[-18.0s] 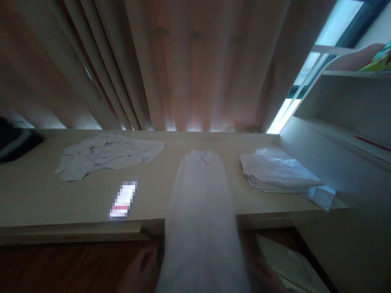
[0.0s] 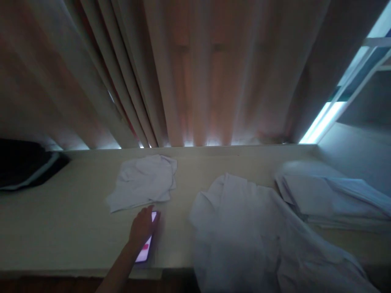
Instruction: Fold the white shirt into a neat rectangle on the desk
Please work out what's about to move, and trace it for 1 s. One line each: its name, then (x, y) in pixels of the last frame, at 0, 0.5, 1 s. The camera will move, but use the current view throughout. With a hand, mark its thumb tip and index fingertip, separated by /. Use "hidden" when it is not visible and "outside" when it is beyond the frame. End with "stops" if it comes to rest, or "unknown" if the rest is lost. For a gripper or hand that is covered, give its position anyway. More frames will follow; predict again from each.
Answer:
white long-sleeved shirt: hidden (263, 247) (257, 279)
left hand: (160, 212)/(157, 208) (223, 224)/(218, 223) (172, 230)/(175, 234)

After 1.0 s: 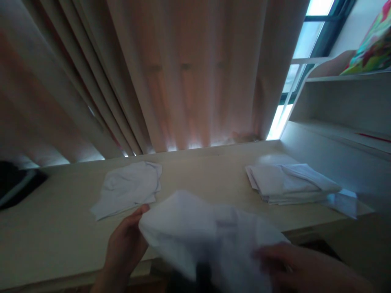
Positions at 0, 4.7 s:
white long-sleeved shirt: (211, 240) (203, 209)
left hand: (145, 213)/(147, 216) (165, 169)/(160, 166)
right hand: (258, 263)/(244, 240) (232, 159)/(234, 151)

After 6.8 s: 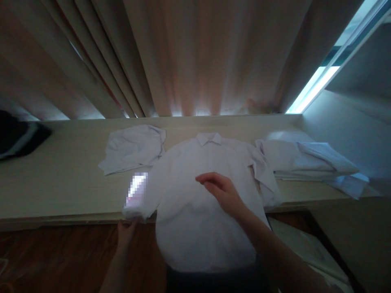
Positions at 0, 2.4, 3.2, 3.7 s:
right hand: (206, 186)/(200, 183) (200, 185)/(199, 176) (212, 170)/(216, 162) (214, 172)/(217, 164)

